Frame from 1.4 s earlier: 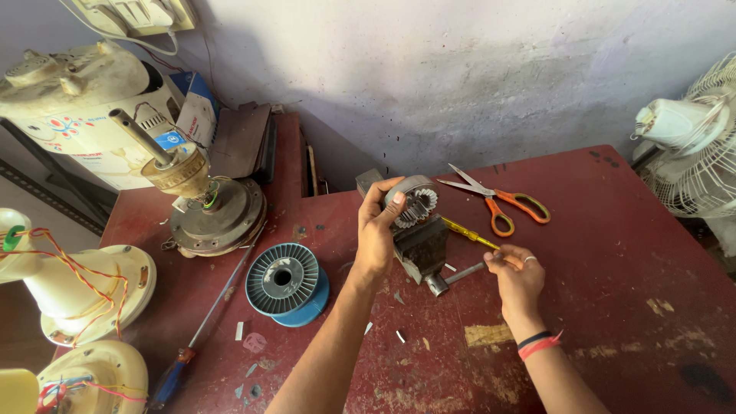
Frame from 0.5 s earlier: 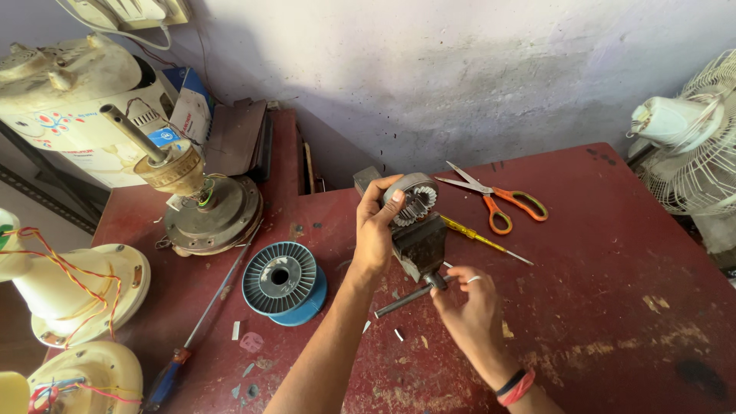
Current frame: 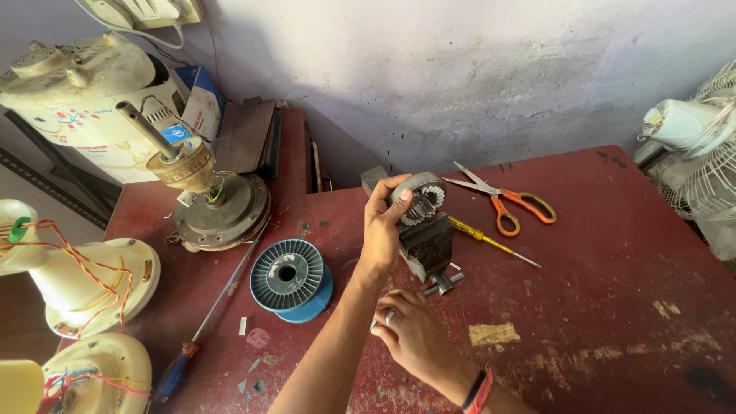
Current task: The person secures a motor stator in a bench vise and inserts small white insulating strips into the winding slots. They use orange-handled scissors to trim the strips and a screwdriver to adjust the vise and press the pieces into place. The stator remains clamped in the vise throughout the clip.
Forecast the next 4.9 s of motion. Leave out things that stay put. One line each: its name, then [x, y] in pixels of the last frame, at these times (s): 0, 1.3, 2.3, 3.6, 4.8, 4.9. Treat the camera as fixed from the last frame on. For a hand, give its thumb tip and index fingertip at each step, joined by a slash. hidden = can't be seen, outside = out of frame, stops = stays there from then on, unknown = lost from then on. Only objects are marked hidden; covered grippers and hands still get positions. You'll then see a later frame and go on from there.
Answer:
steel vise handle rod: [429, 290] [442, 270] [454, 278] [414, 292] stops
right hand: [375, 326]/[376, 312] [438, 255]/[473, 221] [484, 254]/[480, 255] [404, 310]/[404, 306] [399, 298]/[454, 231] [402, 300]/[460, 231]

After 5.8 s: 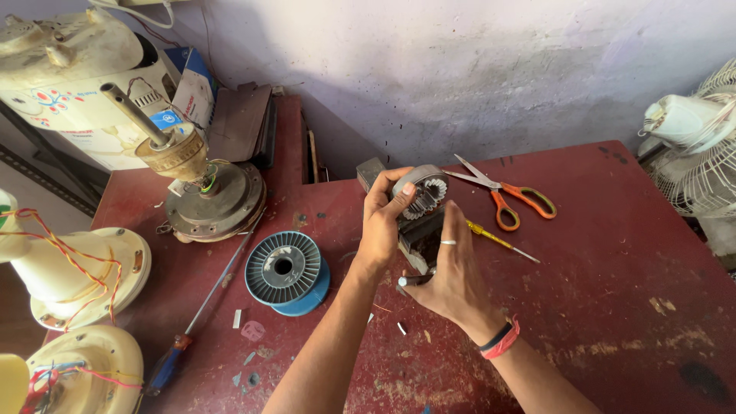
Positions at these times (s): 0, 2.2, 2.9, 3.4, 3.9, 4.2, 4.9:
steel vise handle rod: [417, 279] [450, 258] [449, 256] [455, 248] [456, 252] [434, 277] [432, 277]
left hand: [410, 184]/[416, 173] [500, 395]/[500, 397] [440, 245]/[412, 191] [438, 244]/[413, 191] [431, 249]/[412, 191] [423, 251]/[405, 196] [409, 289]/[395, 256]
right hand: [404, 275]/[451, 203] [443, 248]/[447, 205] [433, 251]/[447, 189] [444, 243]/[446, 198] [440, 244]/[441, 204] [421, 266]/[447, 211] [420, 271]/[456, 228]

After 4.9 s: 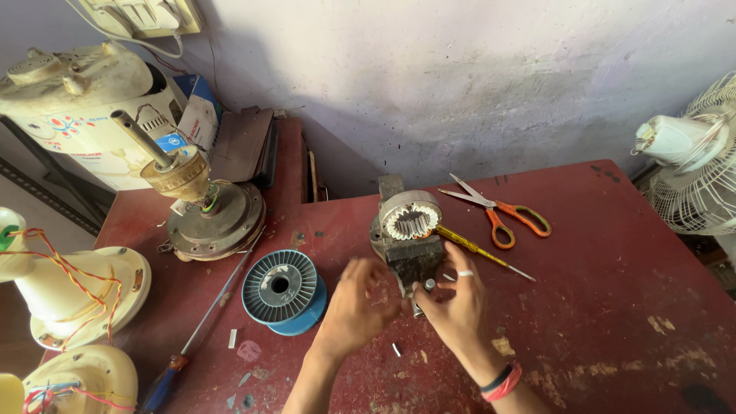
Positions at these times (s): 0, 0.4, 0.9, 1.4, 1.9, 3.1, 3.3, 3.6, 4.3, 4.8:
round metal motor stator: [411, 216] [410, 216] [411, 216] [412, 218] [412, 218] [412, 218] [412, 218] [412, 218] [412, 231] [412, 227]
dark metal bench vise: [412, 252] [411, 252] [413, 252] [417, 254] [417, 254] [417, 254] [417, 254] [417, 254] [418, 282] [419, 290]
steel vise handle rod: [425, 293] [420, 301] [429, 295] [441, 295] [440, 294] [440, 292] [441, 291] [441, 291] [438, 311] [444, 313]
left hand: [401, 305]/[389, 272] [423, 280]/[402, 202] [423, 278]/[404, 209] [419, 291]/[392, 263] [412, 336]/[412, 337] [417, 321]/[420, 318] [421, 348]/[413, 323] [400, 284]/[377, 238] [422, 269]/[402, 208] [414, 251]/[395, 217]
right hand: [414, 286]/[448, 243] [416, 282]/[423, 243] [426, 282]/[422, 242] [454, 291]/[470, 261] [440, 294]/[440, 282] [442, 293]/[449, 275] [458, 296]/[464, 279] [469, 249]/[468, 239] [435, 308]/[441, 297] [432, 299]/[436, 291]

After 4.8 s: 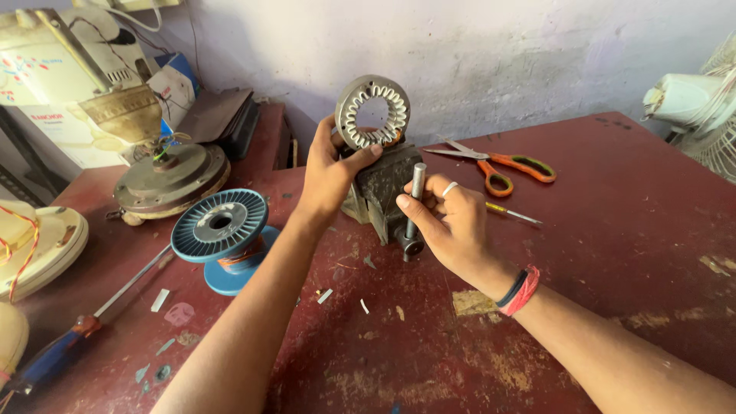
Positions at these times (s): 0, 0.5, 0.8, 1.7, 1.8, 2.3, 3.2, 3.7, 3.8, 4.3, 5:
dark metal bench vise: [383, 189] [385, 190] [377, 193] [376, 183] [377, 181] [386, 185] [376, 188] [356, 185] stops
steel vise handle rod: [414, 205] [409, 216] [401, 225] [402, 227] [403, 228] [415, 229] [403, 218] [394, 220] stops
left hand: [377, 147]/[355, 115] [399, 178]/[353, 130] [396, 174]/[354, 133] [388, 174]/[361, 140] [388, 176]/[364, 143] [389, 174]/[362, 145] [378, 175]/[360, 136] [382, 155]/[377, 127] [382, 151]/[379, 128] [396, 141]/[387, 137] [366, 138]/[381, 124]
right hand: [401, 197]/[408, 192] [403, 171]/[414, 133] [400, 186]/[413, 176] [402, 224]/[429, 200] [405, 217]/[429, 201] [425, 232]/[445, 214] [411, 186]/[377, 158] [386, 200]/[360, 184] [379, 193]/[367, 185] [413, 198]/[412, 195] [389, 138]/[379, 129]

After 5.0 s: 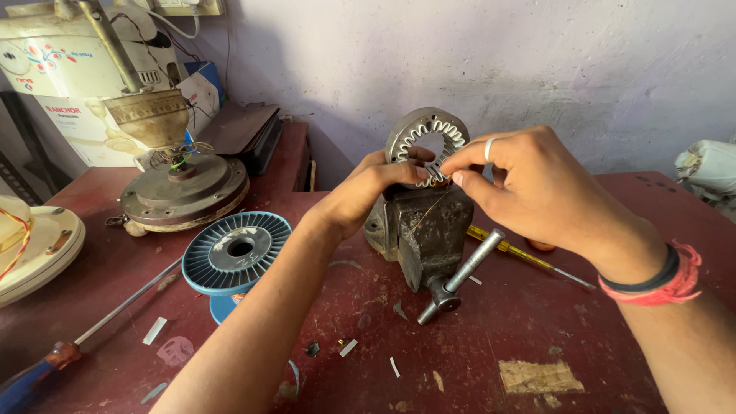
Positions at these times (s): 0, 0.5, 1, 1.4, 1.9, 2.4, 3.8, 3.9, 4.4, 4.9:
left hand: [426, 176]/[434, 161] [439, 185]/[436, 165] [411, 179]/[425, 144] [430, 177]/[430, 155] [431, 192]/[429, 150] [411, 186]/[424, 152] [436, 183]/[431, 168] [435, 184]/[428, 167] [426, 193]/[426, 160] [409, 186]/[426, 167]
right hand: [457, 180]/[444, 168] [459, 187]/[446, 174] [455, 163]/[455, 158] [457, 173]/[449, 158] [460, 168]/[450, 156] [447, 169]/[443, 160] [458, 168]/[458, 158] [463, 171]/[465, 159] [457, 178]/[446, 164] [441, 189]/[426, 158]

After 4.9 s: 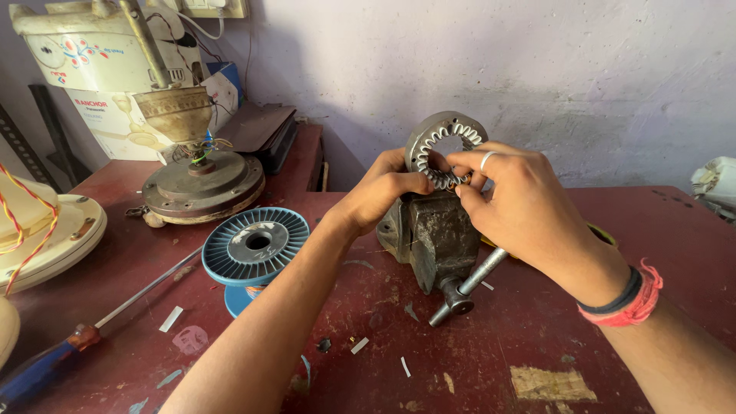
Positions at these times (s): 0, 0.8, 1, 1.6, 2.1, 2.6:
left hand: [426, 186]/[444, 169] [427, 193]/[444, 172] [425, 195]/[441, 171] [429, 193]/[439, 168] [431, 194]/[443, 167] [418, 198]/[418, 150]
right hand: [459, 190]/[445, 159] [484, 199]/[481, 181] [441, 237]/[424, 211] [421, 250]/[411, 238] [450, 228]/[441, 214] [438, 229]/[431, 217]

